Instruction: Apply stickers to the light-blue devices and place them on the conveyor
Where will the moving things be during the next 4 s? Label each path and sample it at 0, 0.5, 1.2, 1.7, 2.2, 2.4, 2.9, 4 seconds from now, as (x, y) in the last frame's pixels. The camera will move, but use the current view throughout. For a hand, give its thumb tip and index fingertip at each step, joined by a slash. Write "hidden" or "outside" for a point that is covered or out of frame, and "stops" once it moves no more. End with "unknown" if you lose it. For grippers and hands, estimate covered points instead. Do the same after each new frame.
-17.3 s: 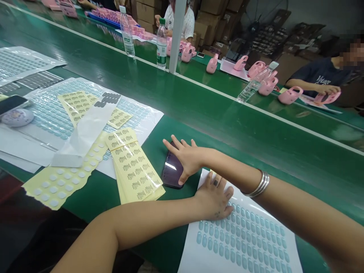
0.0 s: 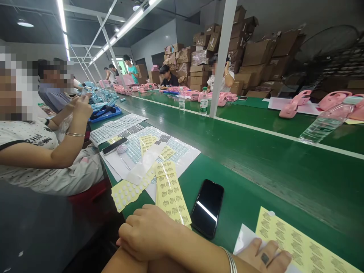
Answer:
right hand: (115, 246)/(127, 237) (116, 246)/(127, 238) (114, 245)/(126, 237) (114, 246)/(128, 238) outside unknown

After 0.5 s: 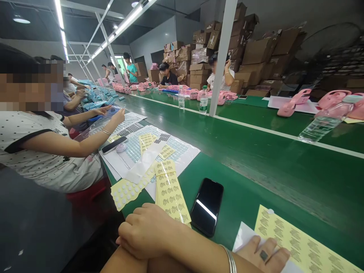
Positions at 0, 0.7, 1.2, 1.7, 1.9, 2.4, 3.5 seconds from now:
right hand: (116, 245)/(126, 237) (114, 244)/(125, 236) (114, 245)/(127, 237) outside unknown

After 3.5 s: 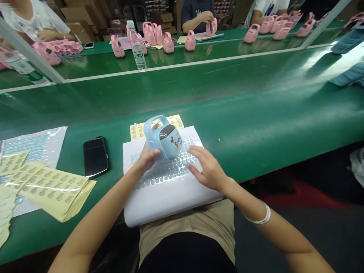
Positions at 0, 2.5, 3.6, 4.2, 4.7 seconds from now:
light-blue Mickey device with handle: (163, 140) (139, 151) (170, 156) (178, 158) (178, 158)
white sheet of blue oval stickers: (168, 178) (168, 178) (163, 191) (146, 187) (146, 187)
right hand: (189, 164)/(186, 150) (165, 162)/(163, 146) (194, 192)/(192, 188) (178, 171)/(180, 174) (177, 168)/(178, 169)

